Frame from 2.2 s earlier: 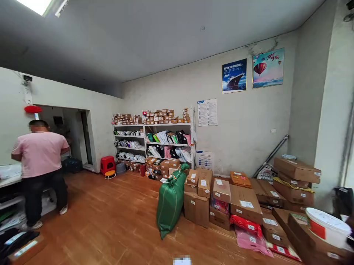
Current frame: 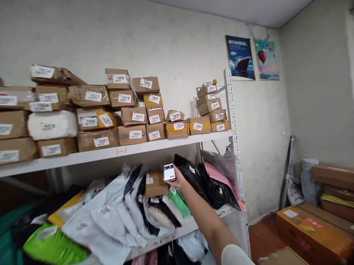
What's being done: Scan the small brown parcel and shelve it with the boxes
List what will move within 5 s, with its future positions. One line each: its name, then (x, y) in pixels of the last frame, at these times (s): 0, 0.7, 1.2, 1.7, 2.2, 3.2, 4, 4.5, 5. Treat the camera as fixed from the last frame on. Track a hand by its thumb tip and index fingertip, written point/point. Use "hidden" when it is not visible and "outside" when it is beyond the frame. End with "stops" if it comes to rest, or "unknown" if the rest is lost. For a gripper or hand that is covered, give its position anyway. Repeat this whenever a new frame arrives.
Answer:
yellow-taped box labelled 1002: (200, 126) (198, 125) (197, 126) (198, 125) (192, 126) (178, 129) stops
pair of stacked boxes labelled 7039 and 7038: (177, 126) (177, 126) (178, 125) (180, 122) (178, 106) (178, 105) (176, 106) stops
stack of small boxes labelled 1008–1013: (212, 107) (212, 107) (212, 107) (212, 107) (212, 107) (212, 107) (212, 107) (202, 107) (195, 107)
right hand: (174, 166)/(167, 171) (191, 132)/(198, 122) (201, 134)/(197, 116) (203, 133)/(197, 116) (199, 132)/(193, 118) (199, 118)/(201, 114) (223, 112)/(219, 116) (213, 114)/(208, 117) (206, 117)/(202, 118)

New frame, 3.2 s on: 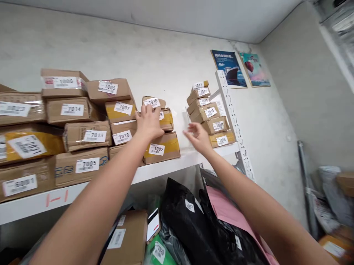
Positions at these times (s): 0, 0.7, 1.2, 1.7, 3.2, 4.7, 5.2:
stack of small boxes labelled 1008–1013: (207, 114) (208, 115) (194, 117) (184, 117) (189, 117) (181, 119) (180, 118)
left hand: (161, 130)/(160, 110) (182, 132)/(184, 120) (185, 137)/(188, 130) (184, 137)/(183, 132) (185, 122)/(187, 113) unknown
right hand: (186, 132)/(191, 125) (223, 120)/(218, 127) (208, 123)/(202, 129) (199, 128)/(193, 130) (210, 144)/(215, 134) (173, 111)/(176, 103) (170, 110)/(175, 101)

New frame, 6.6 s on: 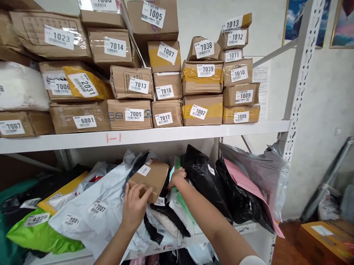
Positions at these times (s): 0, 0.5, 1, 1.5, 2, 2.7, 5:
small flat brown parcel: (150, 179) (148, 184) (161, 181) (161, 179) (161, 178) (167, 183) (162, 175)
smartphone: (171, 175) (189, 193) (221, 226) (228, 251) (226, 249) (219, 263) hidden
left hand: (143, 195)/(152, 189) (139, 189)/(120, 183) (141, 202)/(134, 186) unknown
right hand: (169, 190)/(175, 172) (165, 174)/(168, 172) (220, 224)/(219, 212) (227, 253)/(229, 235) (229, 247)/(231, 231) outside/(219, 236) unknown

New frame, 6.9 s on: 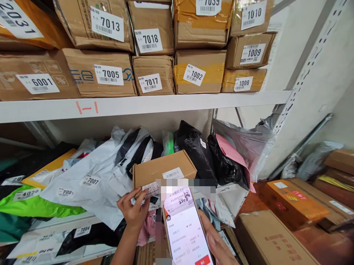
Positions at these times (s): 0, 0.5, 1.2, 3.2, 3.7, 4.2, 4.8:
small flat brown parcel: (164, 172) (164, 173) (163, 172) outside (277, 81) (282, 81) (282, 81)
smartphone: (185, 228) (186, 229) (189, 229) hidden hidden hidden (273, 229)
left hand: (145, 193)/(146, 191) (146, 192)/(145, 191) (147, 190)/(146, 186) outside (327, 81)/(326, 73) (351, 163)/(353, 142) (266, 218)/(265, 219)
right hand: (207, 235)/(187, 207) (201, 246)/(184, 205) (196, 258)/(189, 206) unknown

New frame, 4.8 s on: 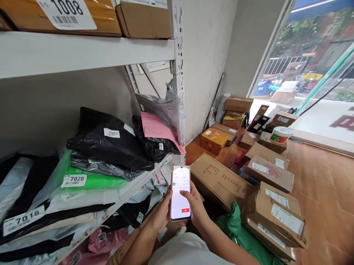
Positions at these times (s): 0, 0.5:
smartphone: (180, 194) (156, 213)
left hand: (174, 189)/(179, 185) (144, 213)/(153, 197)
right hand: (180, 191)/(182, 180) (165, 216)/(163, 198)

